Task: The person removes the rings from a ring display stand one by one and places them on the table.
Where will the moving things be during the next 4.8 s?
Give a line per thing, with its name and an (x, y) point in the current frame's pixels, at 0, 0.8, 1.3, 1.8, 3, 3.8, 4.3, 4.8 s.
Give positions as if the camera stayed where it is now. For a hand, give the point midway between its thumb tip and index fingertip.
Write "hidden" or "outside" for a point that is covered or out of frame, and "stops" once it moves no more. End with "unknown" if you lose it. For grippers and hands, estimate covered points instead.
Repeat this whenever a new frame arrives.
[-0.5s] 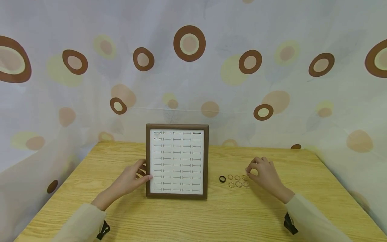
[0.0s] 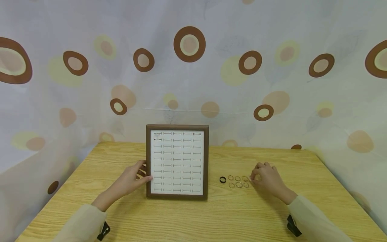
right hand: (253, 179) (254, 181) (252, 174) (243, 159) (203, 148) (175, 138) (164, 133) (162, 133)

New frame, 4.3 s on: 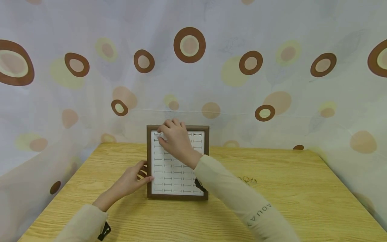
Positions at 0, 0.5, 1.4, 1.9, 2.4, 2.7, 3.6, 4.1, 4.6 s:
ornate silver ring: (158, 135) (158, 135) (158, 135) (156, 135) (159, 135) (169, 138) (219, 159) (247, 177) (253, 186)
right hand: (165, 134) (163, 133) (162, 133) (161, 133) (165, 134) (175, 138) (223, 159) (249, 175) (256, 183)

